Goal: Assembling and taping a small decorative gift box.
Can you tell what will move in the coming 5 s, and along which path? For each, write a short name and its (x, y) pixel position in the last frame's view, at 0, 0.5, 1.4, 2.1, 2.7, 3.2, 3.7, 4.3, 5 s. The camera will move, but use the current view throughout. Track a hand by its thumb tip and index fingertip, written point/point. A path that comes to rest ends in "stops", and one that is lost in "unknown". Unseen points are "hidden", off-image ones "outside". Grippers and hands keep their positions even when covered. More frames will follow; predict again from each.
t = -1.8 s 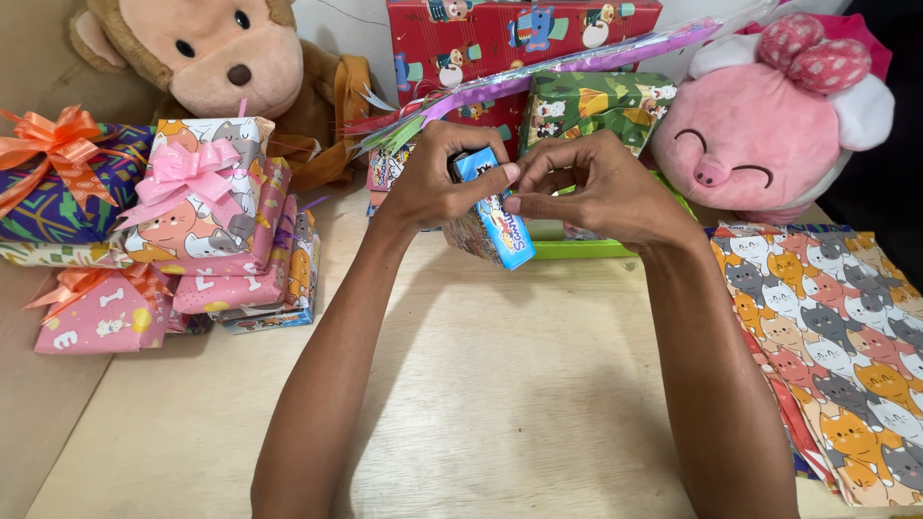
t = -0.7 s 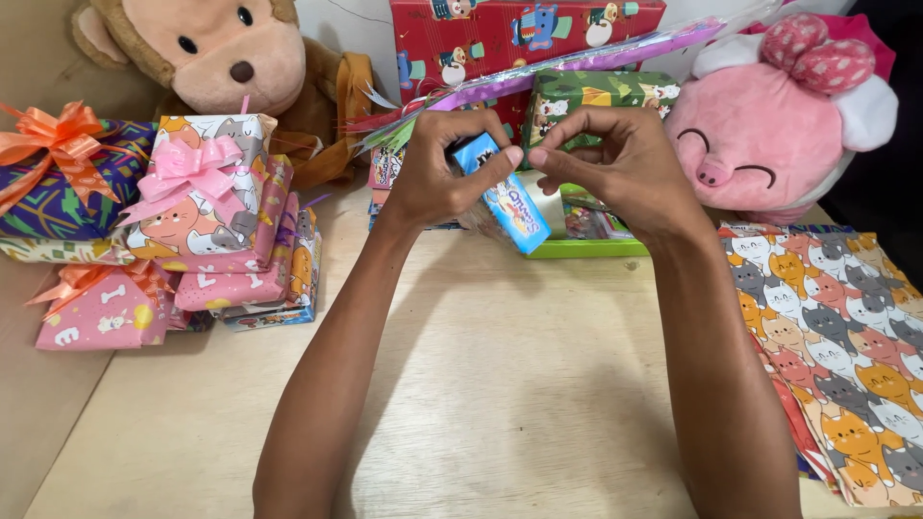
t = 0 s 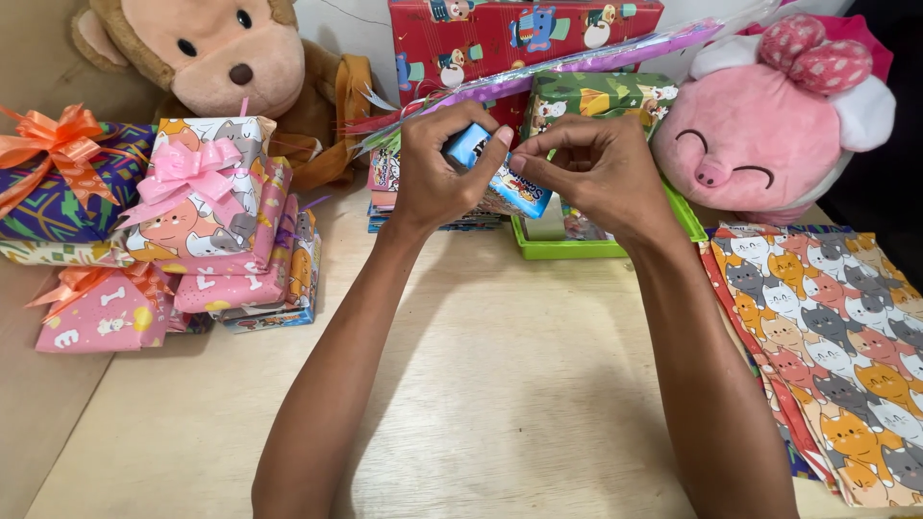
small Sanrio cardboard box: (496, 176) (494, 161) (501, 156) (545, 182) (551, 189) (532, 174) (534, 163) (524, 186) (499, 212)
left hand: (508, 126)/(502, 144) (493, 116)/(492, 128) (493, 97)/(491, 124) (540, 149)/(546, 109) (548, 153)/(553, 113) (511, 118)/(516, 80) (540, 106)/(516, 63) (531, 134)/(529, 105) (460, 132)/(494, 41)
right hand: (513, 166)/(512, 155) (499, 203)/(495, 119) (505, 185)/(512, 125) (546, 142)/(544, 123) (551, 156)/(548, 129) (533, 158)/(538, 98) (526, 150)/(531, 105) (544, 128)/(528, 126) (520, 157)/(515, 86)

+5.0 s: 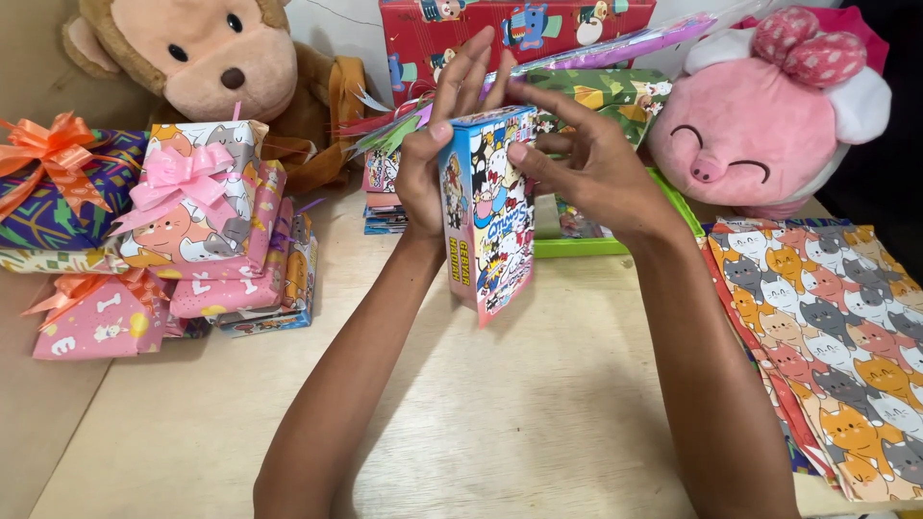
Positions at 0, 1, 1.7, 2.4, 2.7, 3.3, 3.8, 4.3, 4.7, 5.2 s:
small Sanrio cardboard box: (490, 211) (515, 163) (518, 185) (520, 200) (522, 204) (521, 206) (533, 180) (508, 152) (518, 106) (520, 126)
left hand: (448, 131)/(481, 39) (495, 112)/(475, 49) (519, 128)/(527, 111) (523, 135)/(521, 123) (524, 134)/(525, 123) (504, 120)/(522, 92) (497, 105)/(495, 87) (442, 83)/(455, 101) (418, 79)/(447, 70) (472, 93)/(455, 43)
right hand: (510, 155)/(504, 84) (545, 114)/(535, 84) (537, 132)/(530, 103) (534, 132)/(525, 109) (537, 133)/(528, 110) (529, 135)/(516, 117) (554, 110)/(568, 40) (527, 173)/(529, 73) (539, 144)/(532, 107) (544, 152)/(568, 85)

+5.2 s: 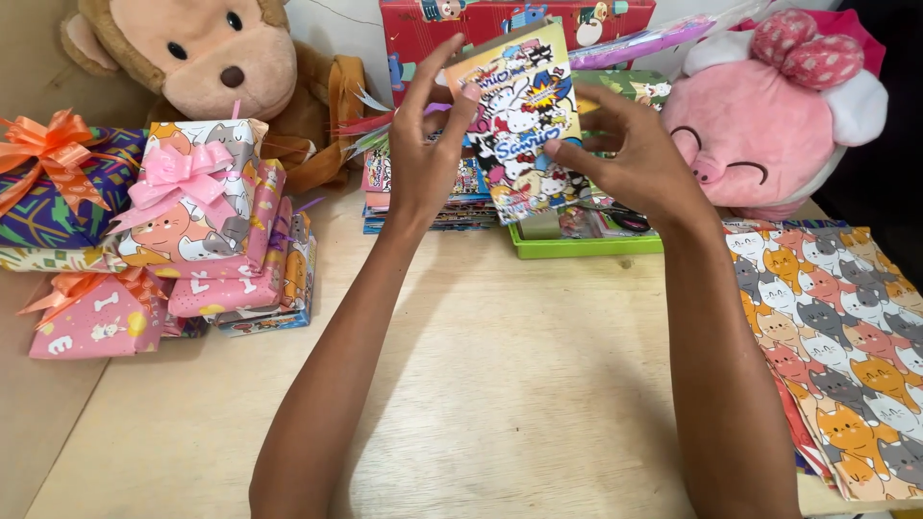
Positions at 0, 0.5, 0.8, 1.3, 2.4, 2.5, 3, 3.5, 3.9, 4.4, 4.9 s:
small Sanrio cardboard box: (522, 124) (534, 172) (539, 167) (540, 172) (533, 180) stops
left hand: (475, 91)/(458, 40) (508, 112)/(482, 98) (505, 116)/(497, 82) (494, 113)/(500, 70) (501, 105)/(503, 84) (502, 107)/(503, 82) (501, 104)/(500, 86) (485, 87)/(494, 132) (481, 103)/(498, 103) (500, 120)/(501, 101) (506, 125)/(501, 105)
right hand: (546, 150)/(569, 83) (560, 139)/(576, 92) (558, 148)/(573, 61) (557, 154)/(554, 93) (555, 165)/(577, 103) (554, 166)/(574, 103) (553, 165)/(574, 104) (546, 176)/(568, 109) (547, 172)/(564, 111) (561, 148)/(564, 89) (569, 144)/(573, 109)

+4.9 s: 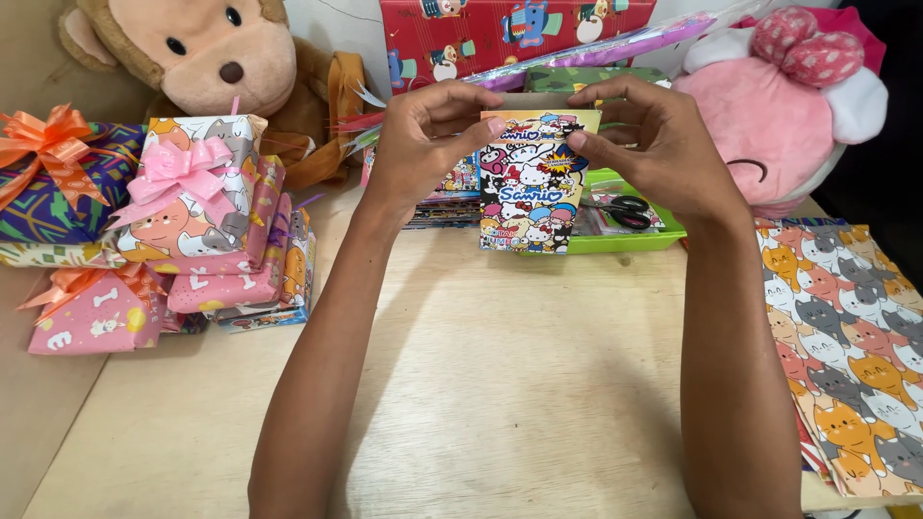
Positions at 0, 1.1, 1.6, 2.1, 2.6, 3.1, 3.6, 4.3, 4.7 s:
small Sanrio cardboard box: (535, 179) (538, 188) (529, 157) (527, 134) (528, 113) (524, 110) (544, 83) (545, 140) (543, 149)
left hand: (505, 125)/(500, 104) (500, 117)/(501, 108) (511, 140)/(503, 80) (504, 126)/(490, 68) (508, 123)/(502, 98) (502, 116)/(502, 94) (525, 161)/(510, 93) (512, 131)/(508, 93) (500, 112)/(493, 68)
right hand: (569, 143)/(572, 109) (580, 137)/(591, 117) (569, 151)/(592, 45) (552, 174)/(562, 144) (561, 153)/(566, 86) (556, 192)/(550, 121) (560, 175)/(557, 108) (564, 152)/(562, 109) (564, 153)/(593, 164)

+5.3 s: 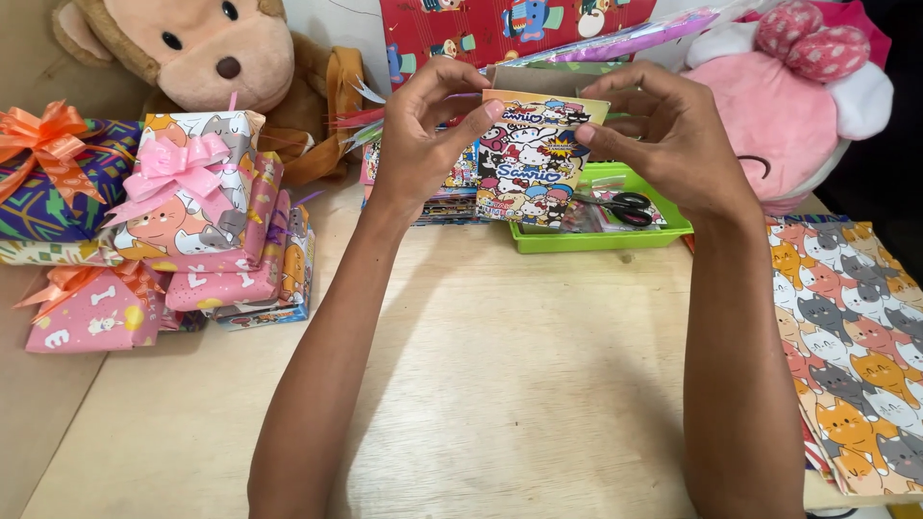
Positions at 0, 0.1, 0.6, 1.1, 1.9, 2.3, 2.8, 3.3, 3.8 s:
small Sanrio cardboard box: (537, 153) (535, 156) (533, 194) (537, 195) (535, 178) (511, 177) (459, 193) (457, 200) (463, 203)
left hand: (499, 107)/(485, 89) (501, 108)/(494, 97) (518, 137)/(517, 117) (518, 148)/(529, 128) (521, 153)/(507, 133) (514, 145)/(502, 129) (431, 164)/(429, 149) (432, 171)/(429, 168) (446, 166)/(445, 158)
right hand: (578, 138)/(591, 101) (575, 142)/(577, 110) (567, 179)/(547, 132) (567, 178)/(547, 147) (563, 172)/(552, 132) (554, 166)/(551, 80) (488, 171)/(502, 145) (484, 180)/(484, 151) (491, 188)/(484, 141)

